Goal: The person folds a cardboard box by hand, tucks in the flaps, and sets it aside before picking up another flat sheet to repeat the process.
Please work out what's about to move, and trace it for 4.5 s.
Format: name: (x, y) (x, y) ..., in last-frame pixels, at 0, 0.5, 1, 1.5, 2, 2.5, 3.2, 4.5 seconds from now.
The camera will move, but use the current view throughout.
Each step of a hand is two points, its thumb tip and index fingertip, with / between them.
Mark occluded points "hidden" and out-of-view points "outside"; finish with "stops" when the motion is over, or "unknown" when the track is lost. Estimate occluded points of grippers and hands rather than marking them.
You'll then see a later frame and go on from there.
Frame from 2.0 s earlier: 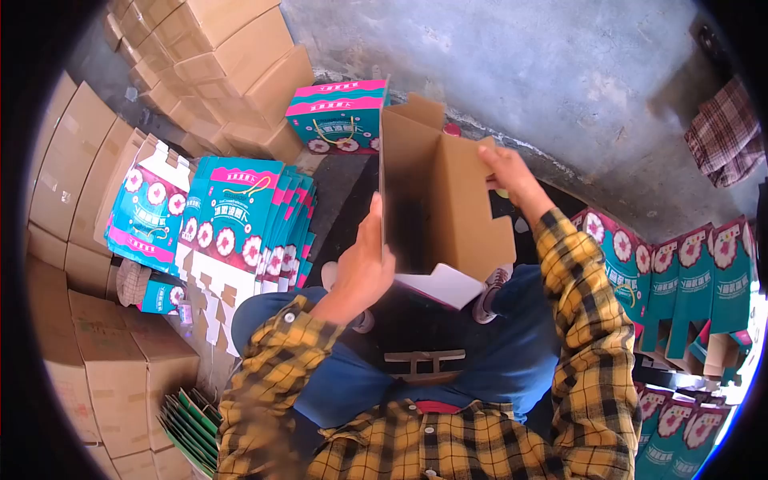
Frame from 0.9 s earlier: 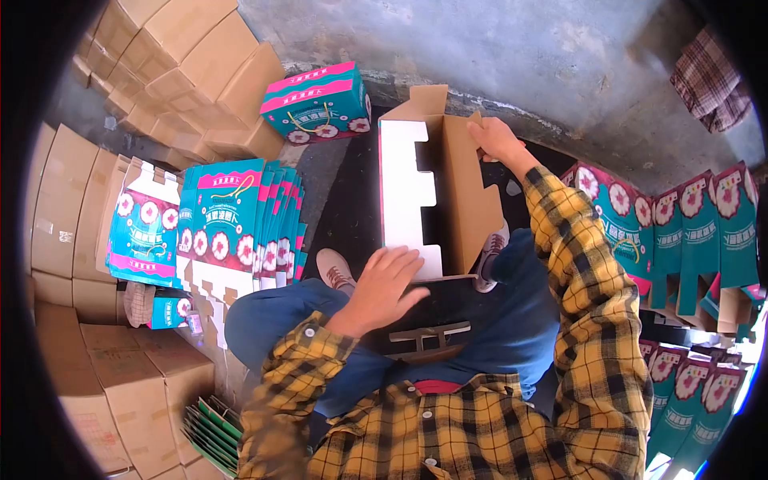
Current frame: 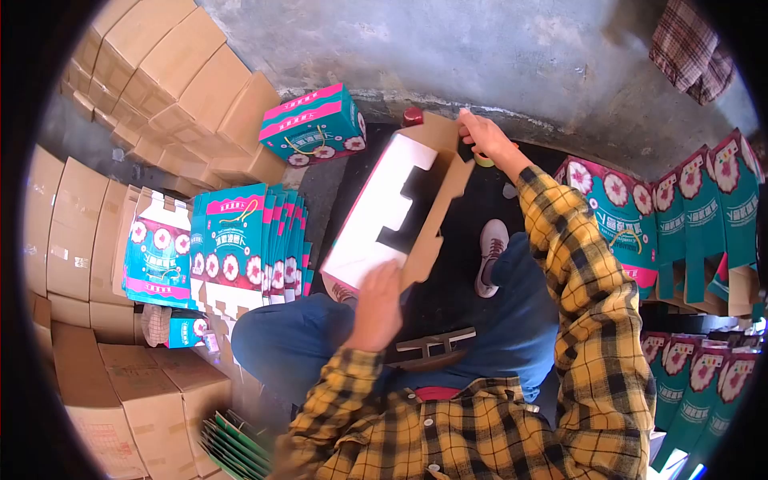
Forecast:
teal and pink gift box: (402, 206) (381, 218) (374, 212) (375, 208) (386, 229) (401, 232) (394, 214) (400, 217)
left hand: (394, 292)/(396, 264) (340, 249)/(327, 232) (378, 254)/(356, 233) (378, 253)/(357, 233) (283, 248)/(297, 246) (320, 259)/(337, 252) (312, 260)/(328, 252) (352, 242)/(342, 239)
right hand: (462, 103)/(458, 127) (426, 147)/(430, 159) (430, 206)/(415, 183) (429, 206)/(420, 181) (448, 136)/(457, 153) (457, 137)/(453, 165) (452, 157)/(446, 172) (435, 142)/(454, 152)

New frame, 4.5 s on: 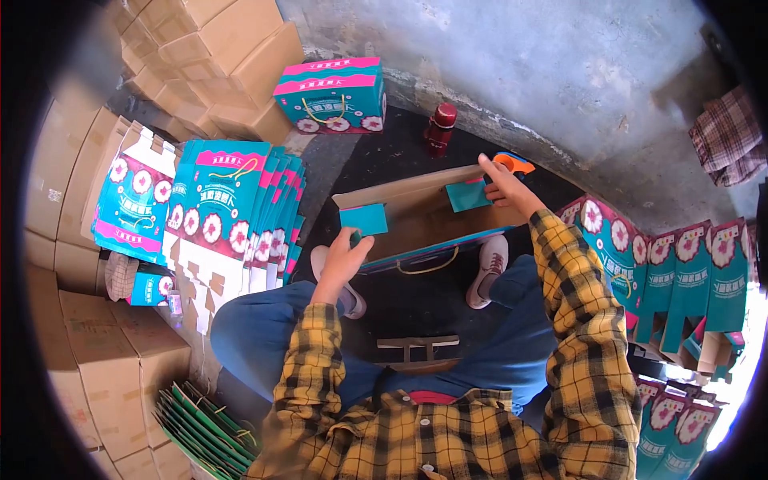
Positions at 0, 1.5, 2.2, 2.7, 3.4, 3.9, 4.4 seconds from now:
teal and pink gift box: (426, 218) (423, 226) (419, 222) (457, 160) (632, 262) (630, 259) (632, 268)
left hand: (370, 234)/(357, 227) (365, 245)/(355, 230) (353, 225)/(350, 231) (399, 206)/(390, 195) (596, 292)/(588, 266) (596, 304)/(594, 260) (598, 314)/(599, 267)
right hand: (483, 152)/(489, 164) (477, 193)/(496, 186) (465, 208)/(484, 194) (540, 137)/(563, 133) (667, 326)/(665, 316) (648, 321)/(647, 318) (643, 327)/(641, 323)

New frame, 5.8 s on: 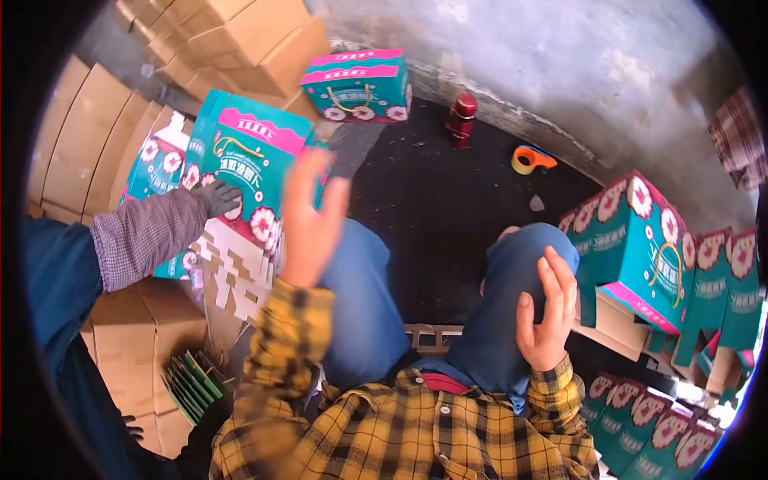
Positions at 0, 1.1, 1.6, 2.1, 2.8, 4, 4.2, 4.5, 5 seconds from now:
teal and pink gift box: (246, 174) (217, 185) (232, 195) (226, 187) (231, 175) (227, 160) (233, 153) (224, 142) (230, 138)
bundle of flat teal box sheets: (240, 182) (211, 191) (223, 199) (212, 190) (221, 184) (261, 153) stops
left hand: (341, 181)/(326, 156) (273, 204)/(257, 189) (221, 252)/(229, 253) (216, 249)/(220, 247) (239, 218)/(240, 223) (238, 221)/(245, 221) (238, 221)/(247, 220) (226, 224)/(233, 215) (152, 197)/(160, 175)
right hand: (527, 291)/(542, 255) (274, 176)/(266, 158) (266, 182)/(259, 162) (267, 175)/(259, 154) (288, 143)/(297, 123) (272, 151)/(277, 157) (262, 148)/(268, 156) (229, 145)/(236, 149) (335, 23)/(319, 17)

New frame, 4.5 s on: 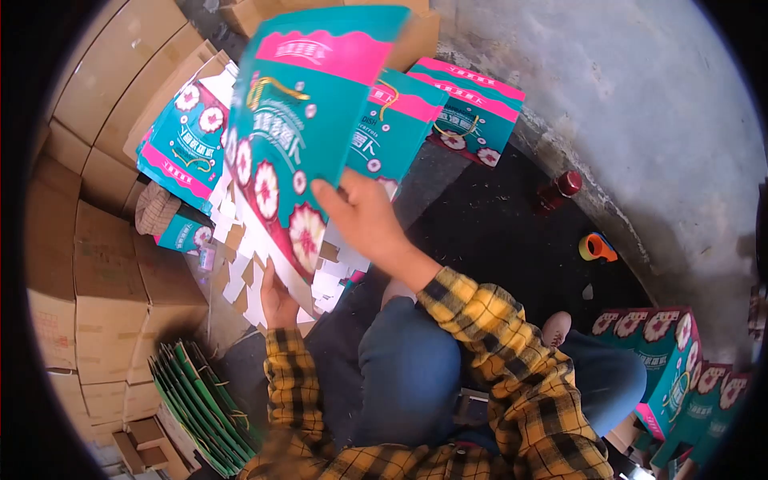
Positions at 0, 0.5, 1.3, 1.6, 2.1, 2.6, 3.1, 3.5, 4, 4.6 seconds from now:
teal and pink gift box: (294, 150) (456, 438) (630, 352) (640, 378) (617, 387) (589, 376) (564, 368) (565, 366) (608, 391) (610, 320)
left hand: (268, 259)/(278, 246) (173, 394)/(172, 323) (504, 377)/(505, 347) (528, 385)/(533, 352) (639, 374)/(637, 320) (598, 356)/(601, 314) (584, 312)/(568, 305) (589, 303)/(568, 296) (443, 205)/(436, 194) (409, 195)/(418, 161)
right hand: (316, 187)/(324, 191) (750, 301)/(748, 247) (685, 369)/(677, 356) (669, 384)/(663, 383) (605, 412)/(620, 393) (520, 441)/(573, 381) (499, 429)/(548, 372) (512, 424)/(555, 369) (659, 357)/(666, 322) (641, 346)/(637, 321)

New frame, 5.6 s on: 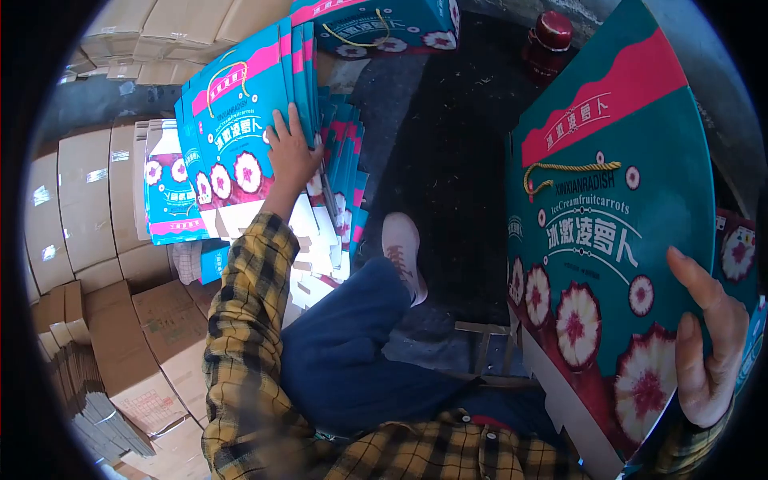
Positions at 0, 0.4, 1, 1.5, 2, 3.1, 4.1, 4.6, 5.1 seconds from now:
teal and pink gift box: (600, 252) (600, 254) (590, 262) (597, 335) (564, 392) (403, 289) (373, 347) (282, 471) (291, 469)
bundle of flat teal box sheets: (250, 150) (249, 148) (249, 150) (236, 162) stops
left hand: (318, 141)/(289, 101) (312, 138)/(287, 95) (316, 140)/(293, 106) (444, 345)/(455, 222) (447, 424)/(442, 364) (187, 311)/(216, 252) (160, 335)/(175, 285) (194, 408)/(157, 356) (191, 413)/(158, 358)
right hand: (693, 325)/(682, 278) (687, 321)/(677, 279) (690, 310)/(663, 279) (688, 325)/(678, 296) (692, 376)/(677, 356) (729, 232)/(711, 206) (677, 278)/(684, 201) outside outside

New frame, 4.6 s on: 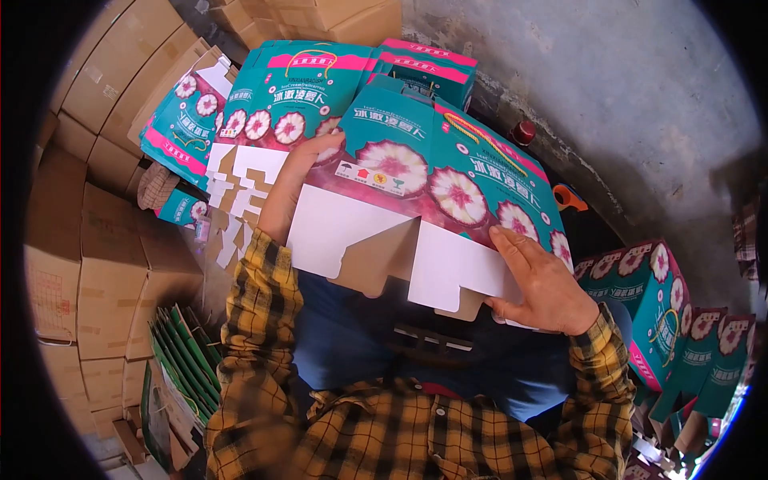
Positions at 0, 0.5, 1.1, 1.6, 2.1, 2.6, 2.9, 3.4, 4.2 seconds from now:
teal and pink gift box: (438, 192) (435, 199) (464, 210) (491, 226) (477, 257) (441, 215) (458, 224) (482, 212) (486, 210)
left hand: (337, 173)/(342, 131) (342, 171)/(349, 130) (338, 186)/(344, 144) (379, 188)/(379, 199) (448, 282)/(453, 230) (427, 220)/(427, 200) (430, 224)/(427, 190) (420, 265)/(458, 226) (450, 303)/(468, 251)
right hand: (490, 302)/(493, 229) (504, 286)/(498, 237) (540, 340)/(571, 278) (607, 234)/(605, 220) (530, 205)/(528, 195) (483, 189)/(506, 162) (473, 203)/(480, 176) (529, 161)/(538, 141) (527, 161)/(539, 133)

